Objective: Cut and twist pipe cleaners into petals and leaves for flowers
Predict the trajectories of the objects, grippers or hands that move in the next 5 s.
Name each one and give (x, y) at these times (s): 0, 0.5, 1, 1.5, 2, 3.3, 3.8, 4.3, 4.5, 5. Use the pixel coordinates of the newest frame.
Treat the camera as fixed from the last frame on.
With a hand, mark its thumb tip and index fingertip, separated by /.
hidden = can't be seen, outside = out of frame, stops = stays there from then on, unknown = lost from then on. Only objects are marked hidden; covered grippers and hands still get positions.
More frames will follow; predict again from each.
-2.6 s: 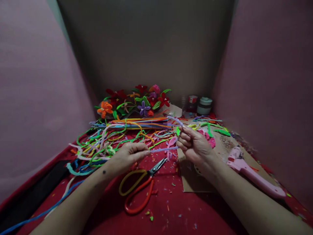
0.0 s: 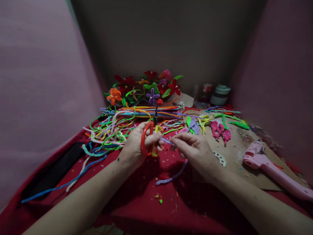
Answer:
lavender pipe cleaner: (186, 163) (187, 163) (186, 164) (192, 153) (196, 150) (195, 154) (195, 152) (195, 154) (195, 154) (198, 153)
red and yellow handled scissors: (152, 133) (152, 130) (154, 132) (149, 130) (150, 142) (155, 145) stops
left hand: (164, 136)/(158, 131) (164, 135)/(154, 122) (167, 136)/(159, 134) (154, 138)/(155, 129) (148, 142)/(157, 137) (153, 144)/(160, 145) (153, 144)/(159, 147) (156, 147)/(165, 145) (155, 148)/(165, 146) (154, 149)/(162, 147)
right hand: (173, 141)/(171, 147) (171, 143)/(174, 148) (171, 141)/(171, 149) (180, 131)/(181, 136) (183, 130)/(183, 133) (182, 134)/(187, 137) (183, 132)/(190, 135) (183, 135)/(184, 138) (182, 134)/(183, 137) (183, 131)/(184, 134)

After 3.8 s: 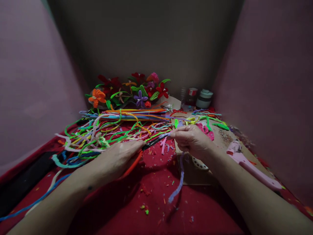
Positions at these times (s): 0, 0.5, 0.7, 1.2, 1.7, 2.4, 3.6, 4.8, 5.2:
lavender pipe cleaner: (182, 157) (182, 158) (182, 159) (185, 157) (178, 166) (173, 170) (180, 157) (177, 159) (177, 159)
red and yellow handled scissors: (142, 150) (144, 151) (144, 152) (142, 152) (141, 143) (141, 144) (140, 152) hidden (145, 155)
left hand: (139, 150)/(146, 153) (142, 153)/(152, 150) (142, 154)/(153, 151) (140, 155)/(150, 152) (154, 153)/(151, 143) (154, 152)/(155, 138) (141, 156)/(147, 154) unknown
right hand: (170, 137)/(177, 139) (170, 139)/(171, 143) (169, 138)/(170, 141) (170, 136)/(172, 138) (162, 147)/(165, 150) (160, 151)/(160, 154) (171, 135)/(176, 137) (167, 138)/(172, 141) (168, 138)/(172, 140)

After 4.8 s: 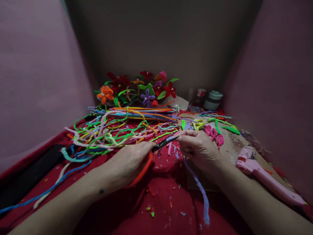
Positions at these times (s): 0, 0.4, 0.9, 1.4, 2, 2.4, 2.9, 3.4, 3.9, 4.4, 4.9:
lavender pipe cleaner: (186, 161) (186, 161) (186, 162) (181, 172) (182, 171) (182, 175) (191, 159) (193, 157) (190, 159) (189, 161) (190, 162)
red and yellow handled scissors: hidden (152, 154) (152, 155) (147, 143) (146, 144) (145, 142) (145, 145) (148, 149) (149, 152) stops
right hand: (176, 138)/(181, 141) (177, 138)/(181, 141) (176, 138)/(181, 142) (169, 149)/(174, 152) (167, 153)/(169, 154) (168, 154)/(173, 157) (173, 139)/(174, 142) (176, 137)/(176, 139) (177, 137)/(180, 140) (177, 138)/(184, 141) (176, 138)/(184, 141)

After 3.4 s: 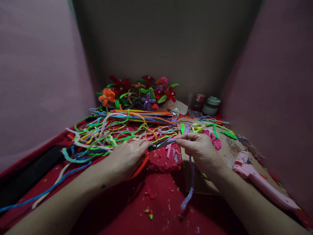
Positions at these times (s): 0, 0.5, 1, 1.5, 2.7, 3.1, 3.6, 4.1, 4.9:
lavender pipe cleaner: (191, 161) (188, 162) (188, 164) (188, 165) (184, 174) (184, 180) (170, 157) (164, 153) (181, 143)
red and yellow handled scissors: (148, 151) (149, 155) (150, 154) (150, 155) (139, 137) (143, 140) (129, 130) (123, 128) (150, 147)
left hand: (143, 153)/(152, 149) (146, 154)/(153, 151) (147, 156)/(152, 154) (148, 157)/(151, 158) (153, 139)/(151, 128) (158, 142)/(157, 130) (144, 134)/(138, 123) (139, 131)/(135, 121) (144, 148)/(153, 139)
right hand: (175, 140)/(176, 143) (176, 140)/(180, 144) (176, 141)/(183, 145) (176, 141)/(183, 144) (167, 151)/(167, 151) (161, 157)/(163, 160) (165, 155)/(164, 162) (165, 155)/(167, 156) (175, 143)/(175, 143)

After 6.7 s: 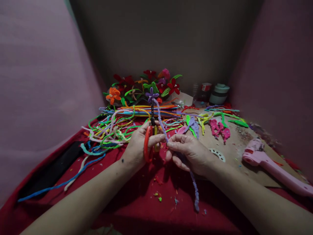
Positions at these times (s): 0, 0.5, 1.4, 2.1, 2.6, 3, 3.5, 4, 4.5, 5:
lavender pipe cleaner: (169, 144) (166, 144) (178, 124) (178, 127) (174, 127) (161, 139) (157, 136) (158, 130) (157, 136) (161, 139)
red and yellow handled scissors: (152, 134) (141, 129) (158, 138) (158, 139) (152, 134) (145, 132) (133, 125) (137, 126) (140, 128) (147, 132)
left hand: (168, 136)/(162, 130) (156, 129)/(152, 122) (155, 141)/(159, 131) (156, 141)/(160, 132) (164, 139)/(162, 131) (161, 133)/(159, 123) (150, 126)/(146, 116) (154, 126)/(151, 123) (157, 130)/(150, 123) (162, 133)/(157, 127)
right hand: (167, 142)/(171, 147) (166, 148)/(167, 150) (182, 125)/(185, 130) (182, 127)/(189, 133) (180, 128)/(181, 131) (171, 146)/(166, 148) (167, 146)/(171, 158) (169, 141)/(170, 148) (165, 147)/(169, 154) (167, 147)/(165, 148)

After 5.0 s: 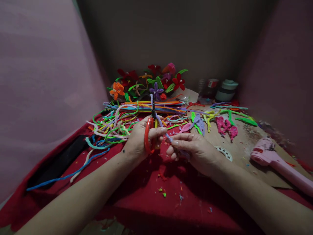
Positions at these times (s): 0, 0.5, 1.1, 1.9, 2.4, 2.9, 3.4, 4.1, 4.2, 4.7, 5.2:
lavender pipe cleaner: (166, 134) (167, 135) (189, 119) (183, 131) (168, 128) (173, 125) (167, 123) (177, 113) (174, 118) (168, 115) (168, 115)
red and yellow handled scissors: (152, 127) (154, 126) (155, 138) (156, 145) (157, 152) stops
left hand: (167, 128)/(162, 121) (171, 131)/(166, 120) (169, 138)/(164, 136) (171, 144)/(180, 127) (162, 121)/(163, 126) (181, 114)/(178, 119) (168, 111)/(169, 118) (170, 118)/(170, 118) (180, 126)/(179, 129) (178, 123)/(173, 131) (177, 122)/(172, 131)
right hand: (172, 143)/(170, 144) (171, 146)/(174, 147) (184, 125)/(186, 125) (181, 136)/(182, 132) (194, 114)/(188, 115) (174, 134)/(178, 146) (174, 135)/(169, 140) (182, 129)/(179, 137) (180, 131)/(179, 139) (177, 132)/(175, 143) (176, 137)/(173, 141)

